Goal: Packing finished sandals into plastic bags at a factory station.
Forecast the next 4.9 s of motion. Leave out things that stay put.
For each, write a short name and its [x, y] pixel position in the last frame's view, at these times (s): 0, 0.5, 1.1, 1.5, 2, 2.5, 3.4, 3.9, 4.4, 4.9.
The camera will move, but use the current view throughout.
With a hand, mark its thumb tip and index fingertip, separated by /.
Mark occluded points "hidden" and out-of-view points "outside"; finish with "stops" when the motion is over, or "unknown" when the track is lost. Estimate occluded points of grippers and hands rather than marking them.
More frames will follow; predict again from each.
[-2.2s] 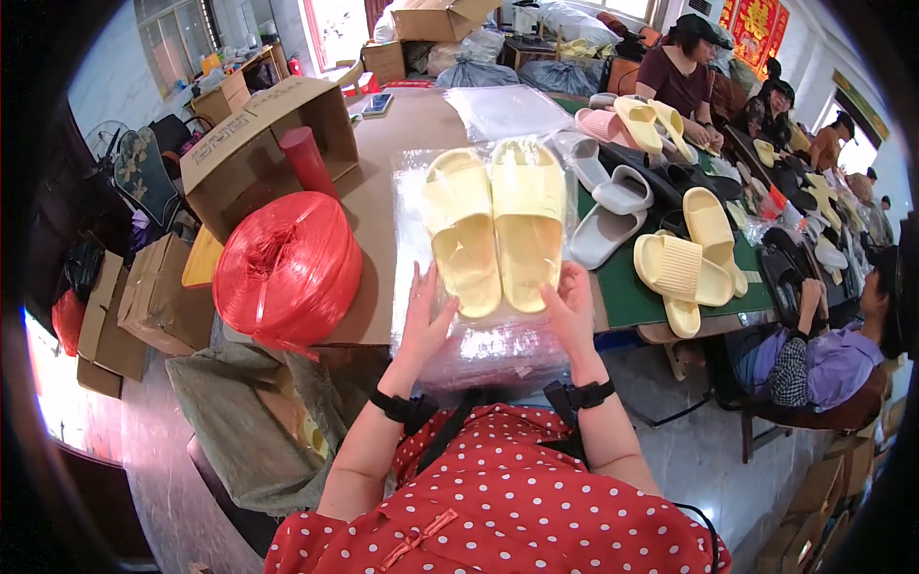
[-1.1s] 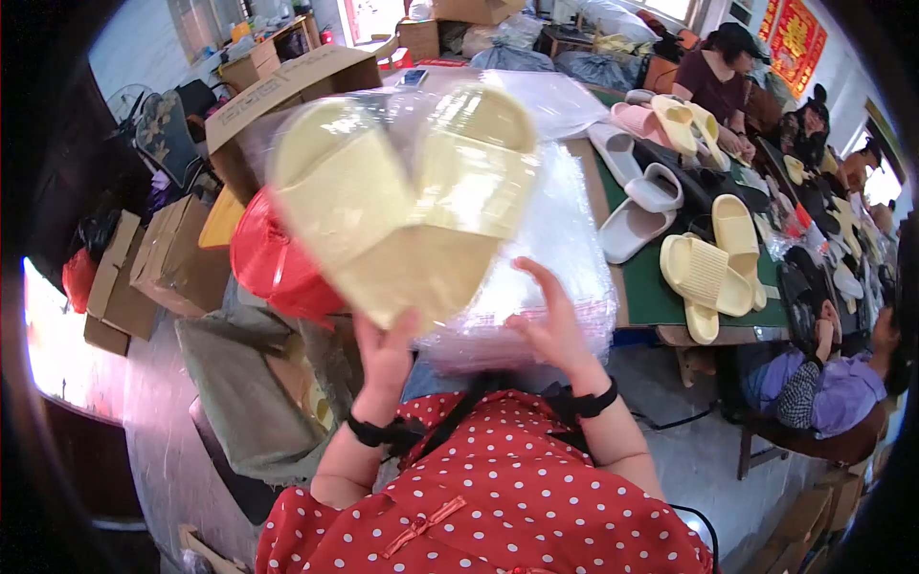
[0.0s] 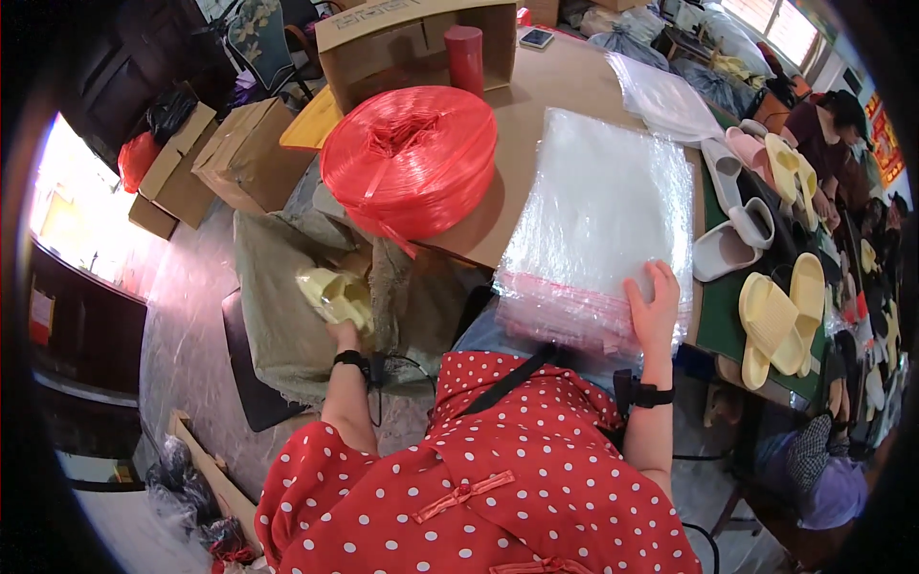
pair of yellow sandals: [785, 309] [785, 309] [785, 309] [778, 292] [721, 220] [639, 208] [619, 238] [691, 248] [746, 323] [709, 320]
clear plastic bag: hidden hidden hidden hidden hidden hidden hidden [592, 206] [613, 216] [605, 217]
left hand: [349, 316]/[342, 307] [352, 257]/[322, 248] [574, 283]/[585, 250] [577, 283]/[585, 250] [583, 284]/[589, 250] [583, 287]/[593, 257] [575, 281]/[583, 247] [575, 294]/[588, 253] [581, 286]/[592, 261] [585, 254]/[583, 252]
right hand: [629, 284]/[651, 266] [621, 282]/[643, 268] [752, 308]/[767, 296] [784, 293]/[788, 301] [732, 209]/[738, 218] [683, 166]/[693, 171] [614, 229]/[627, 237] [696, 256]/[692, 269] [745, 334]/[743, 319] [706, 336]/[709, 320]

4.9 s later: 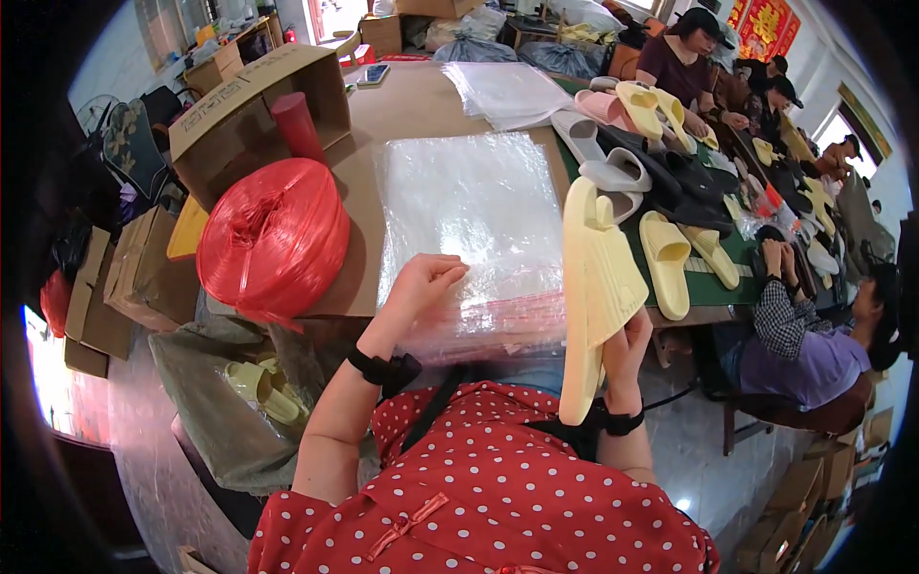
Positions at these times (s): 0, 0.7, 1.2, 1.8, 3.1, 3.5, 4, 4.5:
pair of yellow sandals: [599, 290] [530, 319] [490, 243] [476, 221] [482, 235] [484, 228] stops
clear plastic bag: [471, 230] [468, 211] [483, 224] [481, 228] [481, 224] [484, 214] stops
left hand: [461, 272]/[460, 269] [472, 256]/[479, 244] [498, 295]/[515, 282] [430, 298]/[429, 250] [411, 309]/[415, 302] [422, 248]/[416, 268] [421, 260]/[412, 268] [457, 275]/[455, 243]
right hand: [604, 304]/[602, 288] [536, 325]/[541, 317] [501, 252]/[499, 246] [465, 273]/[478, 237] [578, 302]/[576, 300] [571, 260]/[573, 269] [464, 301]/[462, 264] [518, 281]/[531, 246]

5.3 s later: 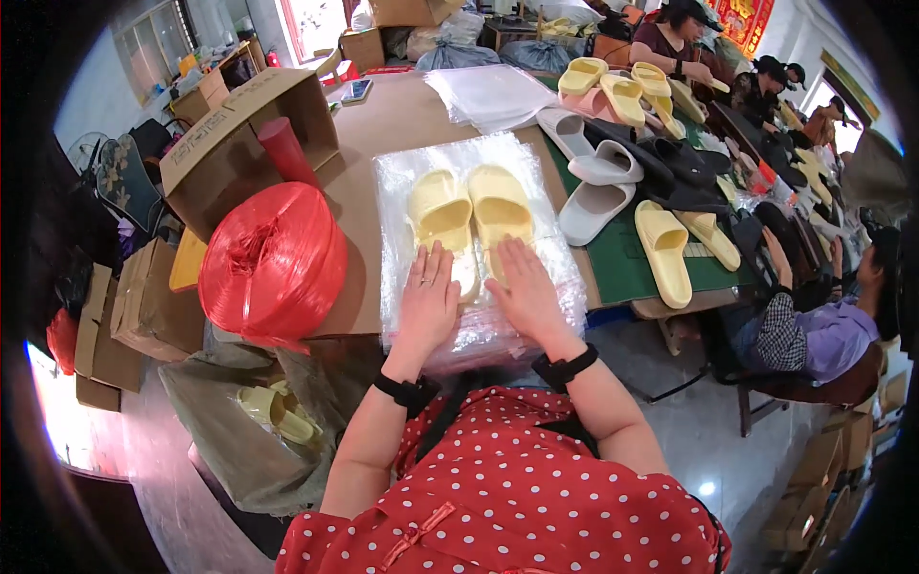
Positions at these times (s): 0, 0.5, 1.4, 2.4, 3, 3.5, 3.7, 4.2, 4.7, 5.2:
pair of yellow sandals: [472, 230] [479, 230] [480, 184] [160, 309] [294, 413] stops
pair of yellow sandals: [685, 248] [685, 248] [685, 248] [685, 248] [685, 248] [685, 248] [685, 248] [685, 248] [679, 244] [665, 176]
clear plastic bag: [472, 220] [477, 219] [480, 180] [164, 306] [281, 413] stops
left hand: [456, 287]/[444, 253] [460, 282]/[418, 255] [435, 289]/[423, 250] [227, 357]/[200, 359] [322, 420]/[313, 421] [300, 395]/[306, 392] [245, 370]/[238, 373] [455, 297]/[458, 263] stops
right hand: [487, 287]/[504, 245] [514, 272]/[537, 244] [524, 274]/[548, 228] [535, 281]/[550, 250] [523, 291]/[532, 270] [511, 292]/[521, 271] [522, 294]/[534, 275] [559, 277]/[571, 256] [630, 275]/[668, 255] [645, 249]/[678, 209]

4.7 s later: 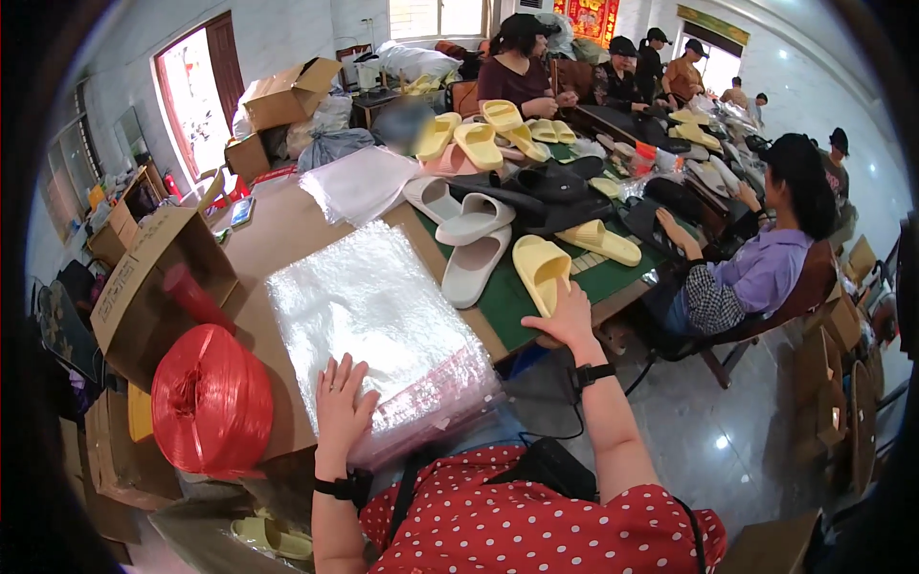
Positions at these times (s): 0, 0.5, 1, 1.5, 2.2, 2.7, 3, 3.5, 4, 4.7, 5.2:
pair of yellow sandals: [567, 264] [517, 217] [379, 317] [400, 332] [401, 329] [403, 326] [410, 336] [410, 336] [407, 336] [406, 314] [419, 314]
gray-green woven sack: hidden hidden hidden hidden [835, 385] [835, 385] [835, 385] [606, 427] [596, 413] stops
left hand: [373, 395]/[363, 367] [371, 394]/[361, 366] [374, 393]/[360, 365] [375, 395]/[362, 373] [375, 395]/[362, 371] [365, 393]/[354, 365] [360, 392]/[349, 363] [361, 394]/[351, 363] [363, 394]/[352, 365] [386, 384]/[369, 353] [268, 428]/[252, 425]
right hand: [531, 311]/[562, 278] [522, 290]/[542, 239] [367, 367]/[368, 319] [433, 387]/[413, 350] [392, 332]/[406, 322] [388, 323]/[396, 322] [459, 295]/[474, 279] [617, 366]/[620, 365] [447, 327]/[459, 309] [405, 312]/[423, 303] [420, 304]/[437, 298]

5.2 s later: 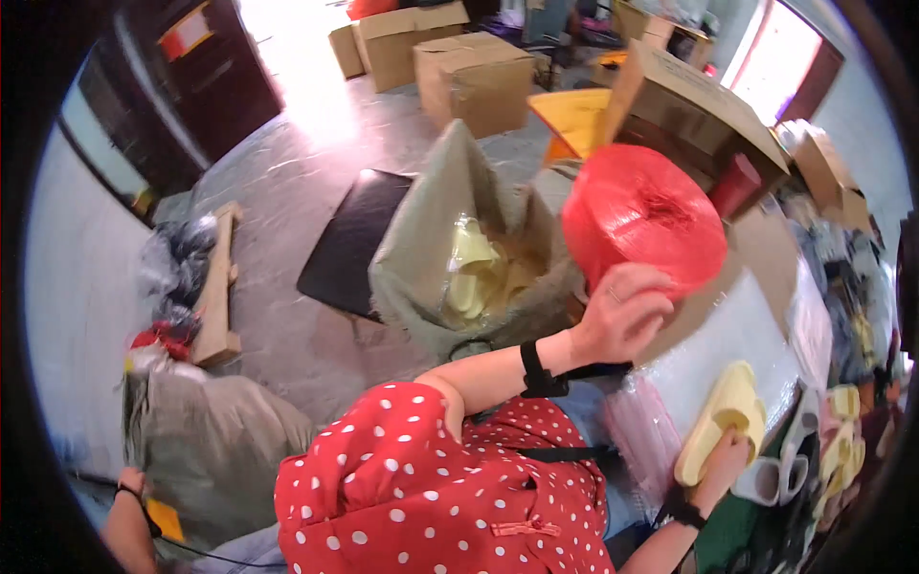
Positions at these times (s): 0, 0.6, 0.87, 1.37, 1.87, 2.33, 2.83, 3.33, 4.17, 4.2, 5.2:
pair of yellow sandals: [724, 423] [724, 435] [750, 478] [709, 387] [682, 382] [673, 416] [680, 465] [724, 378] [734, 374] [734, 374] [734, 364]
clear plastic bag: [711, 373] [711, 373] [710, 377] [711, 374] [700, 364] [732, 403] [730, 372] [731, 385] [721, 377] stops
left hand: [656, 316]/[665, 304] [671, 406]/[696, 370] [655, 413]/[690, 387] [627, 355]/[635, 350] [624, 321]/[629, 321] [693, 400]/[705, 401] [707, 411]/[725, 412] [697, 442]/[719, 446] [643, 358]/[681, 345] [643, 357]/[680, 344] [638, 349]/[661, 362]
right hand: [735, 426]/[735, 436] [733, 428]/[729, 442] [757, 481]/[743, 486] [720, 390]/[711, 395] [689, 376]/[690, 377] [675, 434]/[679, 418] [677, 462]/[677, 470] [718, 377]/[717, 378] [669, 419]/[686, 402] [661, 418]/[678, 399] [704, 477]/[708, 466]

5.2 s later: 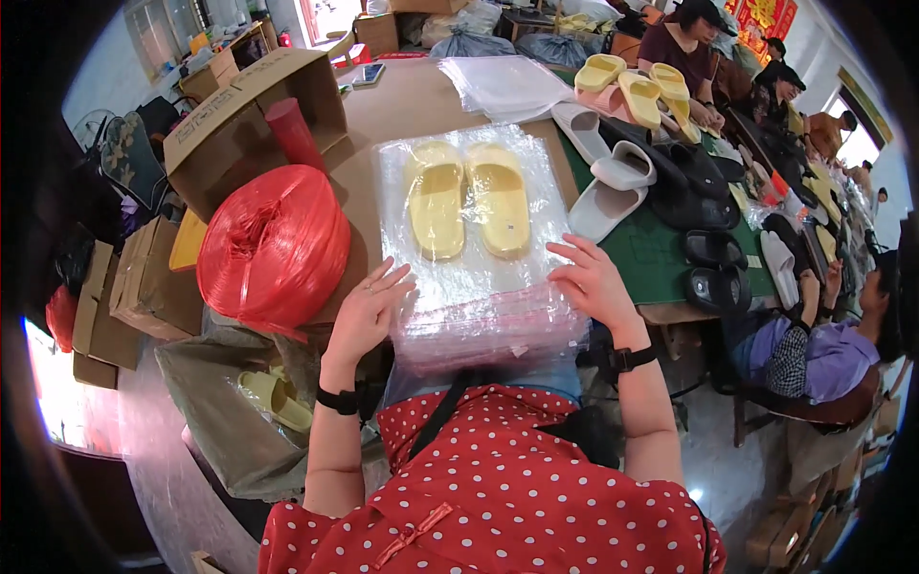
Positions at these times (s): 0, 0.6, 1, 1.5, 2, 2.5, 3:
pair of yellow sandals: [468, 201] [476, 225] [477, 237] [475, 233] [474, 226] [476, 229] [481, 195]
clear plastic bag: [474, 215] [476, 214] [477, 215] [472, 216] [475, 216] [472, 214] [478, 192]
left hand: [387, 303]/[411, 285] [389, 300]/[395, 292] [400, 266]/[398, 278] [457, 285]/[457, 248] [458, 287]/[453, 252] [446, 268]/[407, 245] [440, 277]/[413, 234]
right hand: [566, 282]/[555, 275] [575, 274]/[582, 276] [560, 260]/[571, 265] [559, 259]/[575, 245] [476, 285]/[490, 245] [511, 261]/[543, 245] [522, 258]/[554, 222]

